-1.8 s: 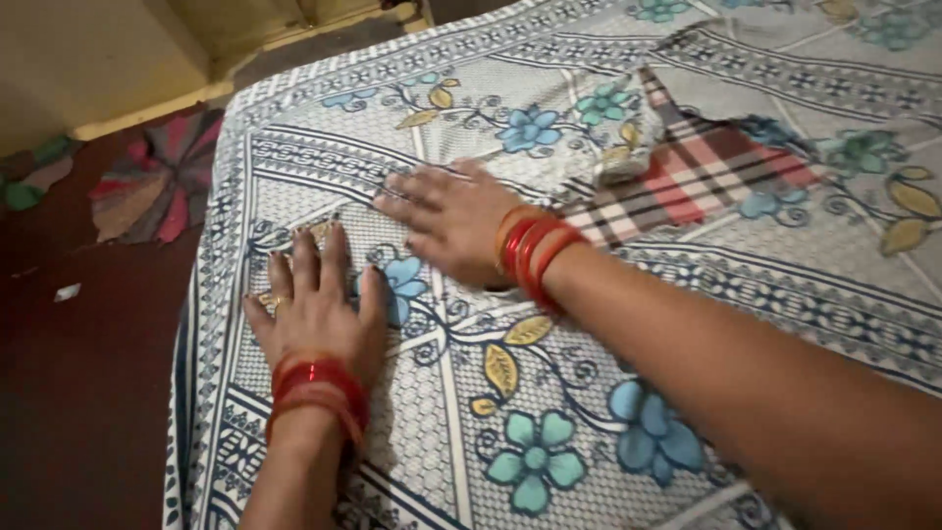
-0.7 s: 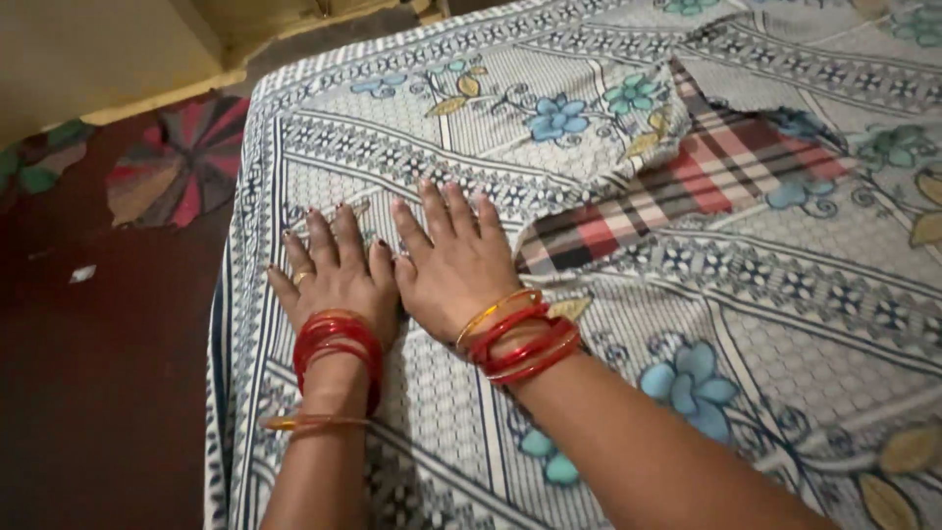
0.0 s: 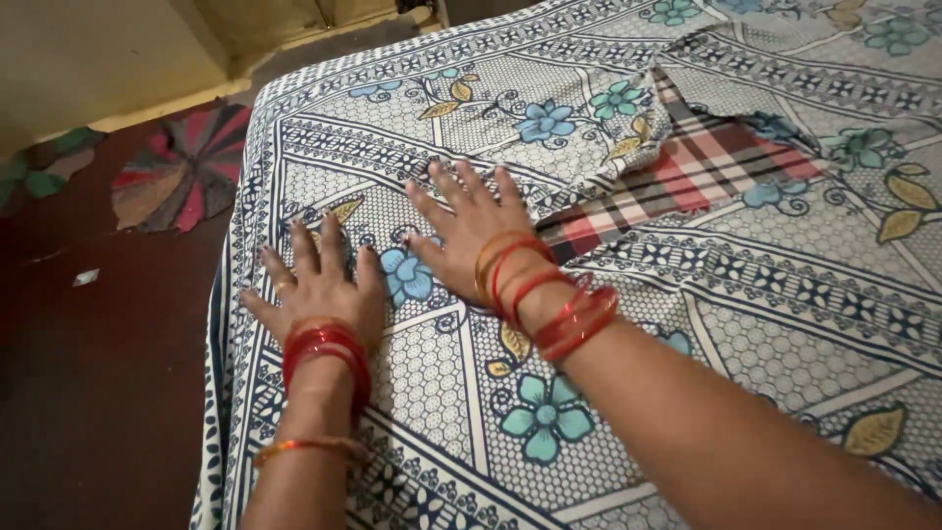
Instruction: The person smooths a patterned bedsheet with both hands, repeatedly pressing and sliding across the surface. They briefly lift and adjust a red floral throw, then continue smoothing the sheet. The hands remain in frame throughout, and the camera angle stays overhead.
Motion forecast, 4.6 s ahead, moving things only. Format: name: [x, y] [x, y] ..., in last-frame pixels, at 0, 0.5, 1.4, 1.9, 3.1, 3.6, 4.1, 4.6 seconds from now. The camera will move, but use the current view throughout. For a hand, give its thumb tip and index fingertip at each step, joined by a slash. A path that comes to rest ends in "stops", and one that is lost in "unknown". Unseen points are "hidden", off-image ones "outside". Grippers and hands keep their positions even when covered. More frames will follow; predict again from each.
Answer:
floral patterned bedsheet: [618, 265] [611, 275] [623, 311] [616, 320] [697, 291] [703, 273] [714, 284] [795, 293]
left hand: [366, 252]/[328, 217] [367, 283]/[302, 274] [439, 358]/[381, 325] [401, 358]/[352, 328] [615, 271]/[565, 231] [694, 269]/[651, 214] [690, 208]/[676, 153] [684, 259]/[670, 194]
right hand: [410, 236]/[407, 177] [424, 263]/[434, 202] [446, 340]/[445, 279] [432, 363]/[416, 306] [626, 310]/[608, 247] [707, 244]/[710, 186] [724, 161]/[738, 116] [704, 244]/[703, 182]

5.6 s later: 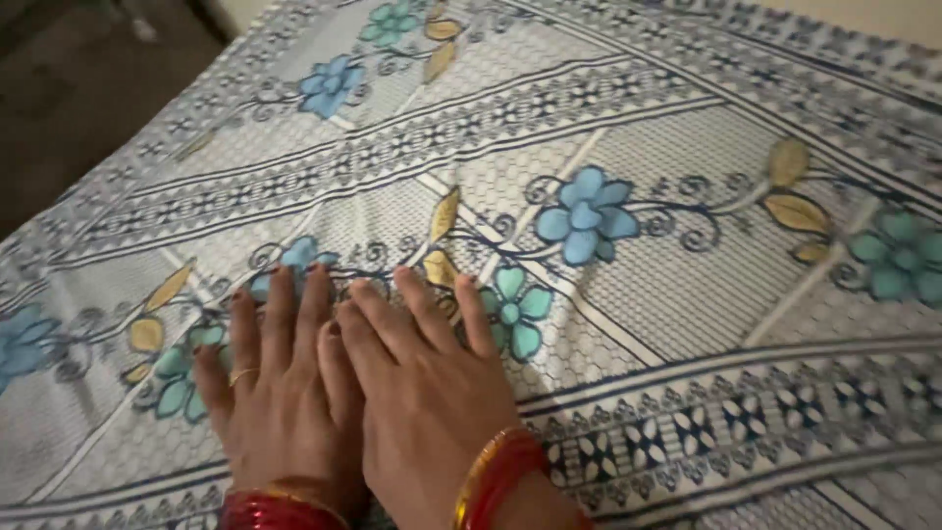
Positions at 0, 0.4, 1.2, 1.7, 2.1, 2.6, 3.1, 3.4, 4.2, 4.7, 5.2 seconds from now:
floral patterned bedsheet: [515, 294] [483, 398] [419, 343] [393, 331] [389, 367] [348, 397] [331, 388] [373, 414] [393, 404] [397, 409] [427, 443]
left hand: [332, 339]/[317, 276] [310, 394]/[233, 350] [223, 357]/[162, 314] [229, 321]/[171, 257] [191, 277]/[149, 216] [94, 322]/outside [241, 309]/[203, 231] [186, 303]/[122, 255] [251, 349]/[215, 272] [225, 376]/[188, 313] [282, 421]/[270, 334]
right hand: [367, 394]/[351, 309] [366, 400]/[362, 305] [322, 307]/[324, 225] [246, 290]/[225, 222] [219, 259]/[213, 181] [166, 315]/[187, 202] [263, 276]/[242, 196] [312, 252]/[353, 148] [311, 397]/[298, 293] [277, 432]/[257, 334] [312, 524]/[291, 412]

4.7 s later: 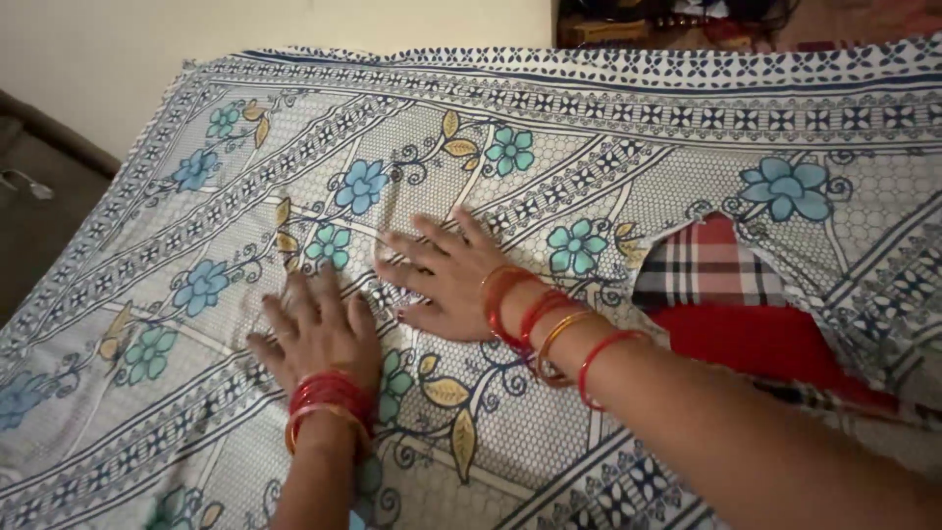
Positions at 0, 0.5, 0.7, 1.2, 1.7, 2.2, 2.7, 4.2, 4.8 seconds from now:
floral patterned bedsheet: [471, 309] [499, 314] [509, 319] [506, 326] [492, 338] [507, 356] [517, 369] [519, 407] [547, 448]
left hand: [351, 301]/[318, 268] [401, 314]/[385, 263] [404, 299]/[372, 259] [402, 306]/[367, 270] [399, 312]/[343, 278] [455, 310]/[400, 263] [501, 306]/[457, 251] [462, 373]/[424, 319] [489, 411]/[444, 342]
right hand: [402, 316]/[378, 261] [437, 363]/[408, 303] [448, 296]/[457, 236] [453, 302]/[455, 241] [450, 294]/[454, 232] [502, 315]/[487, 251] [511, 300]/[505, 237] [483, 425]/[480, 349] [542, 415]/[542, 345]

